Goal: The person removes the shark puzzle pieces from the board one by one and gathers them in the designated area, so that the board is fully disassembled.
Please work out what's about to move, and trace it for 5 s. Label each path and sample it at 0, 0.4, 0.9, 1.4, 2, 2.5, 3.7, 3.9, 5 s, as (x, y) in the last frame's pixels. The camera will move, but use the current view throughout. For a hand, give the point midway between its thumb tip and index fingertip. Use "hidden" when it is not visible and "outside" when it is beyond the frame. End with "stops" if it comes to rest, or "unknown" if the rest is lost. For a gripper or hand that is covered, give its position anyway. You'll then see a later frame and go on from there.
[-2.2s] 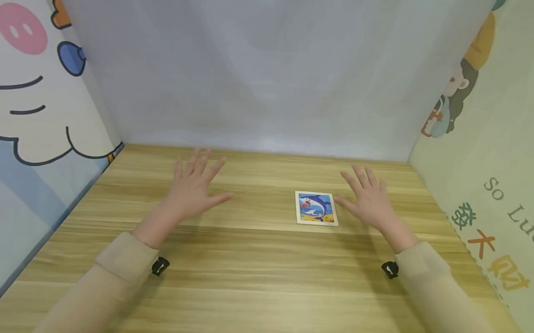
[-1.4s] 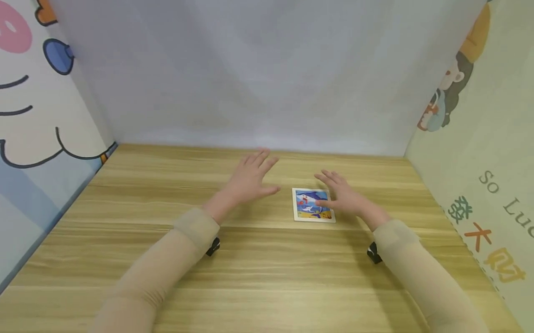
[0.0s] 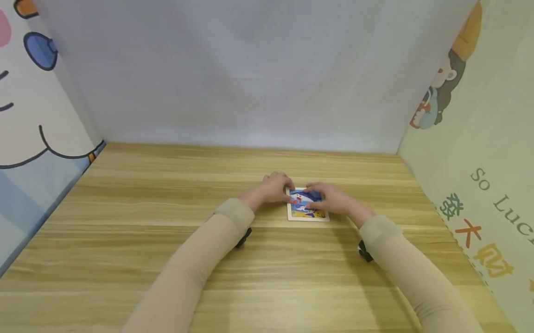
light blue and white corner puzzle piece: (295, 195) (295, 194) (295, 191) (279, 178) (249, 173) (229, 179) (230, 185) stops
left hand: (289, 194) (289, 193) (288, 185) (273, 173) (245, 168) (226, 175) (247, 176) (258, 177) (294, 194)

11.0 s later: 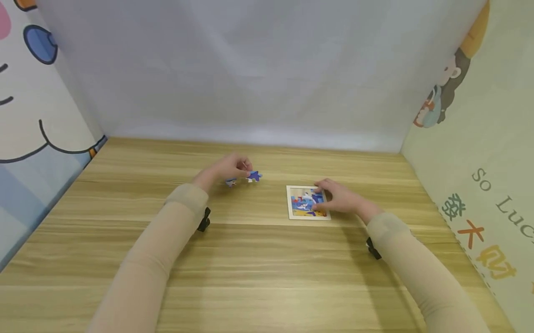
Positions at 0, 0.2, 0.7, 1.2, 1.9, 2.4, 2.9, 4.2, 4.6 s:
left hand: (249, 173) (246, 175) (247, 177) (263, 173) (299, 188) (307, 193) (309, 191) (308, 188) (310, 185)

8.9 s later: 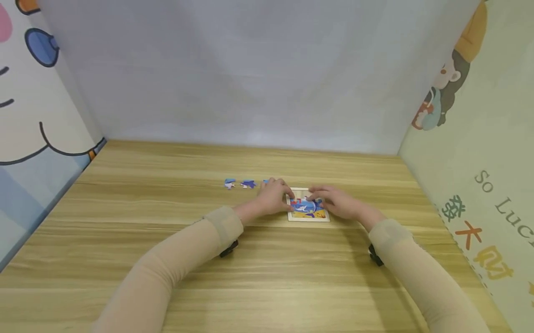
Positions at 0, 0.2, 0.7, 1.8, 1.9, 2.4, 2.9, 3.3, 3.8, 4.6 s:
red and blue edge puzzle piece: (295, 203) (296, 202) (297, 202) (279, 193) (274, 191) (246, 191) (230, 199) stops
left hand: (289, 203) (290, 203) (291, 199) (271, 189) (267, 187) (242, 187) (228, 193) (225, 194) (233, 188) (277, 184)

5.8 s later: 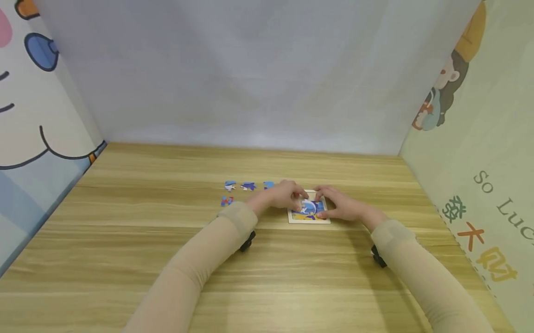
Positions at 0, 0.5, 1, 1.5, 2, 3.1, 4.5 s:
white and blue center puzzle piece: (307, 206) (307, 203) (307, 200) (302, 194) (283, 187) (249, 200) (249, 202)
left hand: (300, 201) (300, 199) (300, 194) (293, 186) (277, 180) (246, 193) (271, 187)

